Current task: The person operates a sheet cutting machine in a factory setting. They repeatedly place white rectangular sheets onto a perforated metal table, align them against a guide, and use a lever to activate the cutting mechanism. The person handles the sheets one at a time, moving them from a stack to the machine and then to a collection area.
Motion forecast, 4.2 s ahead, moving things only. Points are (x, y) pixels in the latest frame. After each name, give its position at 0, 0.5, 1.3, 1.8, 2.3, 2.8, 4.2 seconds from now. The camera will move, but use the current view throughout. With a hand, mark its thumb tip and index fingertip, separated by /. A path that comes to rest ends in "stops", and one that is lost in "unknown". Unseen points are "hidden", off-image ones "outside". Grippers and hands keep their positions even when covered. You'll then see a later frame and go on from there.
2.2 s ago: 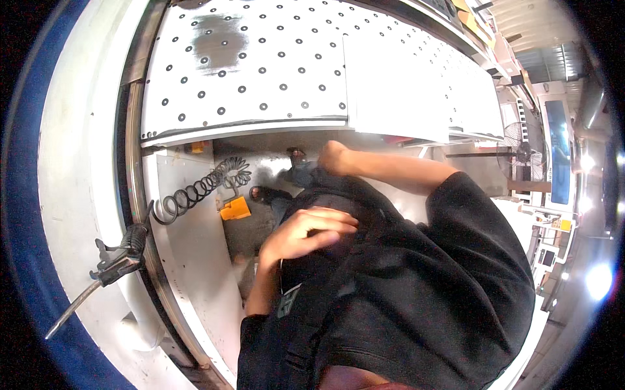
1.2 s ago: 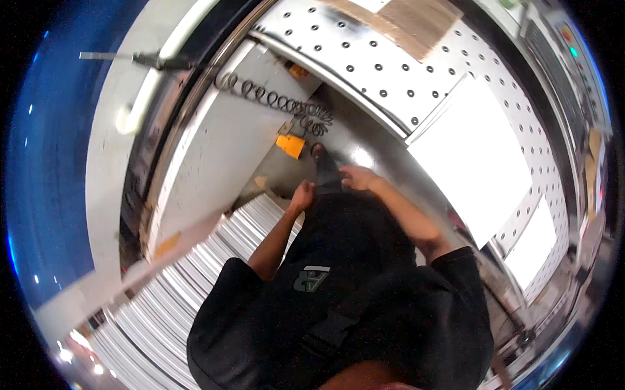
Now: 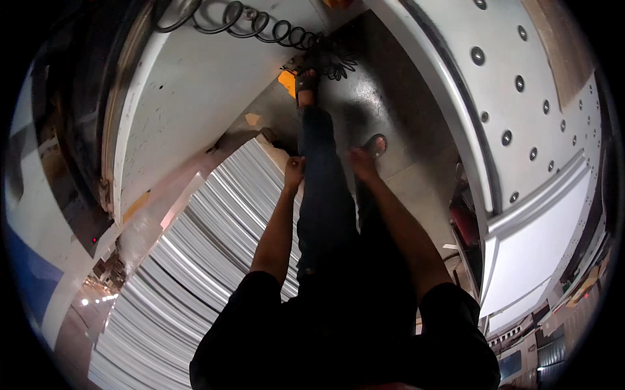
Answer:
left hand: (301, 155)/(301, 159) (294, 152)/(297, 154) (304, 157)/(300, 158) (298, 159)/(301, 165) (305, 159)/(303, 157) (308, 155)/(306, 151) (307, 198)/(301, 194)
right hand: (345, 154)/(348, 150) (323, 144)/(324, 139) (325, 146)/(328, 145) (328, 144)/(329, 146) (334, 155)/(338, 151) (322, 151)/(325, 150) (361, 182)/(363, 180)

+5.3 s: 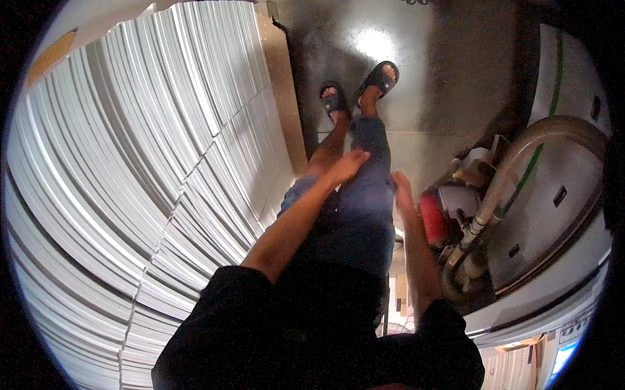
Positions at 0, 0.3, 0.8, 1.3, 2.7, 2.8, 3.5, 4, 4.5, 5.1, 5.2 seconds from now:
left hand: (368, 155)/(365, 155) (364, 161)/(356, 159) (364, 142)/(364, 143) (364, 175)/(363, 182) (365, 148)/(359, 160) (373, 139)/(357, 145) (372, 173)/(369, 184) (351, 185)/(348, 163) (288, 60)/(284, 43) unknown
right hand: (394, 174)/(390, 179) (391, 163)/(394, 154) (385, 145)/(385, 140) (383, 175)/(384, 184) (397, 167)/(394, 165) (404, 154)/(407, 148) (403, 193)/(399, 190) (391, 205)/(395, 189) unknown

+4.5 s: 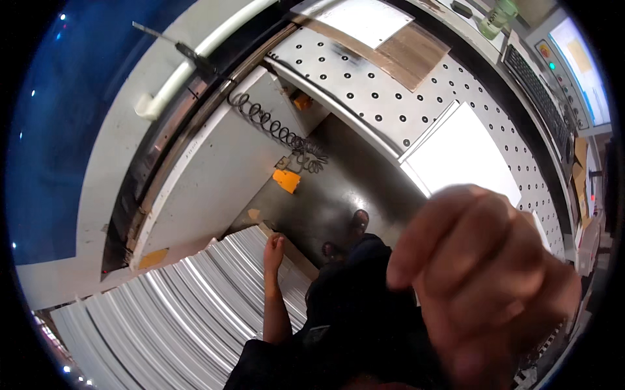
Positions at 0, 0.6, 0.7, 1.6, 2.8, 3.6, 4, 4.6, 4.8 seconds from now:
black air blow gun: (195, 58) (195, 58) (195, 58) (300, 79) (365, 96) (303, 30) (365, 47) (312, 73) (179, 38)
white rectangular panel: (359, 19) (359, 19) (359, 19) (359, 19) (373, 31) stops
left hand: (282, 239)/(279, 235) (209, 115)/(171, 110) (204, 74)/(153, 73) (313, 81)/(317, 83) (379, 97)/(376, 107) (314, 28)/(306, 39) (378, 48)/(379, 61) (331, 77)/(336, 70) (192, 25)/(175, 18)

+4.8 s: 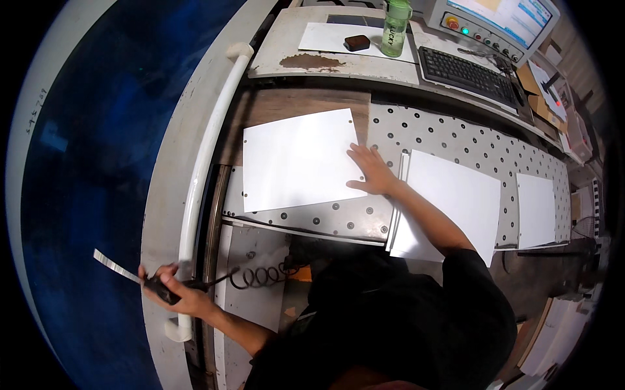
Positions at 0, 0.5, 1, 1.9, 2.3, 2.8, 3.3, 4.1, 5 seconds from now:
black air blow gun: (164, 289) (174, 293) (240, 267) (337, 193) (330, 203) (301, 202) (170, 309) (177, 316) hidden
small dark block: (357, 43) (357, 43) (354, 44) (343, 131) (344, 132) (341, 110) (356, 44) stops
white rectangular panel: (302, 161) (300, 161) (305, 150) (305, 150) (305, 150) (305, 150) (305, 150) (298, 158) (308, 175)
left hand: (163, 272)/(142, 266) (171, 281)/(151, 284) (252, 258)/(230, 243) (350, 192)/(350, 187) (345, 202)/(345, 197) (315, 198)/(312, 192) (165, 292)/(151, 289) (171, 299)/(167, 302) (249, 201)/(235, 192)
right hand: (349, 184)/(351, 151) (348, 180)/(362, 152) (363, 50)/(356, 30) (355, 146)/(340, 120) (354, 147)/(339, 120) (345, 122)/(331, 100) (351, 48)/(350, 38) (353, 170)/(365, 146) (351, 182)/(362, 169)

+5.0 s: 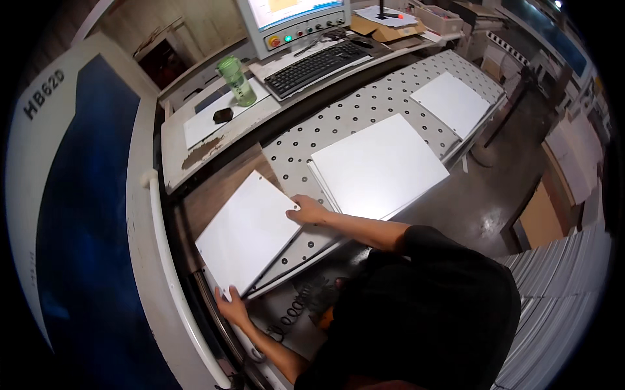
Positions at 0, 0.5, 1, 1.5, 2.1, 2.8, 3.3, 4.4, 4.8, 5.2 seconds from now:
white rectangular panel: (248, 234) (326, 204) (452, 120) (459, 103) (456, 99) (450, 98) (445, 97) stops
white rectangular panel: (379, 168) (379, 168) (379, 168) (379, 168) (379, 168) (379, 168) (367, 186) (382, 173) (408, 154) (304, 197)
left hand: (231, 287)/(216, 288) (277, 273)/(266, 278) (412, 151)/(393, 153) (448, 137)/(434, 138) (456, 153)/(445, 129) (448, 144)/(439, 125) (296, 198)/(280, 196) (228, 248)/(211, 252) (350, 199)/(328, 174) (376, 248)/(335, 217)
right hand: (287, 216)/(289, 201) (372, 187)/(360, 175) (488, 135)/(473, 127) (463, 129)/(473, 129) (463, 127)/(473, 127) (463, 127)/(472, 124) (426, 161)/(426, 153) (433, 153)/(435, 156) (461, 121)/(462, 116) (366, 146)/(351, 140)

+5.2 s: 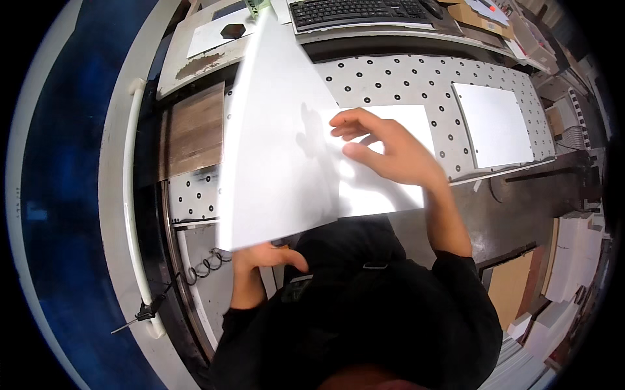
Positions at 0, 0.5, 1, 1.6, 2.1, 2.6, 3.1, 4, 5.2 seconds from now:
white rectangular panel: (278, 151) (274, 169) (249, 158) (200, 143) (178, 137) (173, 141) (168, 142) (170, 144) (187, 129)
left hand: (303, 257)/(281, 203) (239, 208)/(235, 200) (215, 196)/(236, 198) (205, 171)/(181, 184) (187, 162)/(168, 170) (174, 169)/(163, 171) (171, 169)/(164, 176) (171, 172)/(162, 180) (178, 160)/(167, 170)
right hand: (345, 148)/(337, 126) (338, 190)/(345, 161) (293, 175)/(304, 143) (223, 180)/(217, 153) (194, 162)/(188, 145) (183, 167)/(178, 151) (187, 166)/(186, 138) (186, 167)/(184, 141) (220, 204)/(213, 186)

